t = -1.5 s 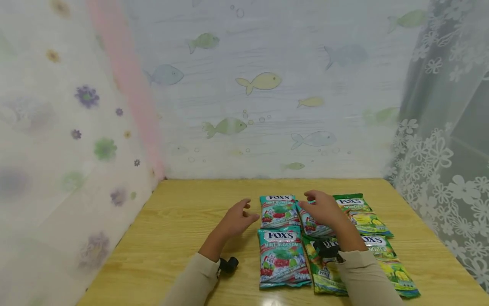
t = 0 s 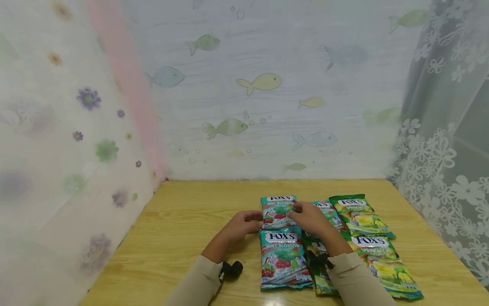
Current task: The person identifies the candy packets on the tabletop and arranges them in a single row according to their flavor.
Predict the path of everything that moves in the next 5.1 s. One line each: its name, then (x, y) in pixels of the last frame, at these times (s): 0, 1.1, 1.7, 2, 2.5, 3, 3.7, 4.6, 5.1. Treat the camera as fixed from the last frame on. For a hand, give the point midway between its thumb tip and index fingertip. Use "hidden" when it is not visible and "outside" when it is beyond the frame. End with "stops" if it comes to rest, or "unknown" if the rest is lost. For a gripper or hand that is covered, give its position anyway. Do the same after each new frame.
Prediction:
teal Fox's Mint Blossom candy packet: (280, 212) (276, 214) (267, 209) (260, 207) (244, 203) (228, 201) (211, 206) (198, 209) (195, 210)
left hand: (261, 218) (261, 217) (252, 210) (245, 207) (229, 203) (212, 199) (195, 206) (183, 211) (177, 213)
right hand: (288, 209) (283, 214) (276, 208) (269, 207) (253, 202) (237, 199) (220, 204) (204, 212) (200, 213)

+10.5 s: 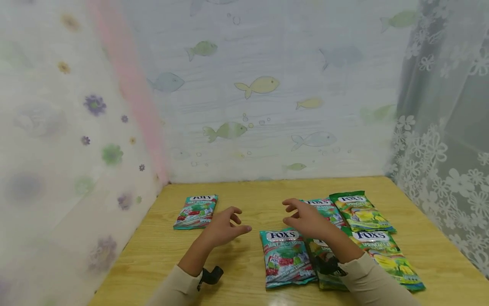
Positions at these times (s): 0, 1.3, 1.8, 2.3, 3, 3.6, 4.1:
teal Fox's Mint Blossom candy packet: (287, 258) (287, 258) (287, 258) (288, 256) (284, 250) (281, 242) (278, 237)
left hand: (245, 220) (263, 241) (264, 245) (263, 246) (262, 241) (260, 234) (258, 229)
right hand: (280, 211) (302, 225) (301, 236) (296, 243) (293, 235) (292, 227) (290, 223)

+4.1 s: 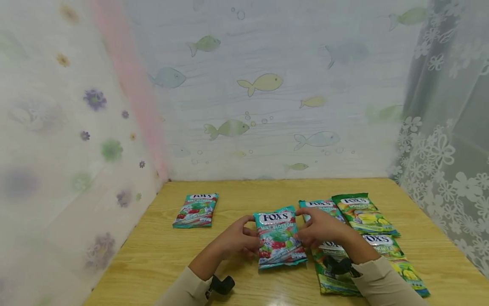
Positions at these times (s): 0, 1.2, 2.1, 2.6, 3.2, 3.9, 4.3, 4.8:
teal Fox's Mint Blossom candy packet: (279, 238) (272, 221) (261, 210) (253, 199) (241, 193) (233, 197) (230, 196) (230, 201)
left hand: (258, 229) (251, 213) (240, 202) (233, 195) (224, 191) (217, 193) (214, 195) (214, 199)
right hand: (291, 224) (285, 209) (275, 199) (267, 196) (255, 190) (245, 197) stops

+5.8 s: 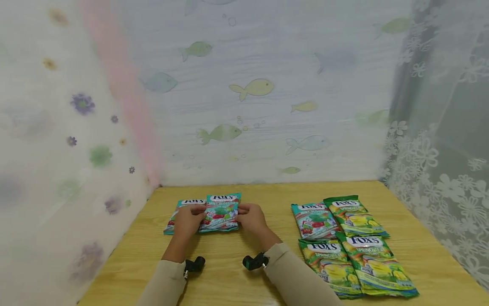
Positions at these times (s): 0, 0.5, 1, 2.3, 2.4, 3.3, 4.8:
left hand: (205, 210) (204, 212) (200, 212) (199, 214) (199, 214) (199, 213) (256, 209)
right hand: (235, 210) (234, 213) (228, 214) (228, 215) (228, 216) (231, 217) (275, 200)

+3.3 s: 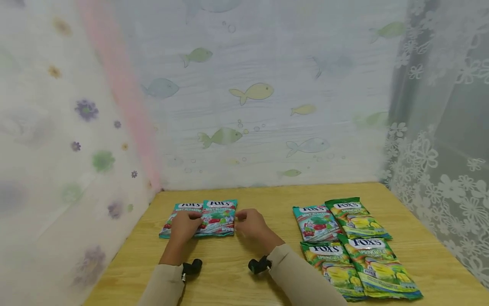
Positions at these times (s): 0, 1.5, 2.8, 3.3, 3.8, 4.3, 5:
left hand: (201, 217) (257, 212) (298, 221) (299, 223) stops
right hand: (233, 220) (276, 202) (318, 205) (318, 209) stops

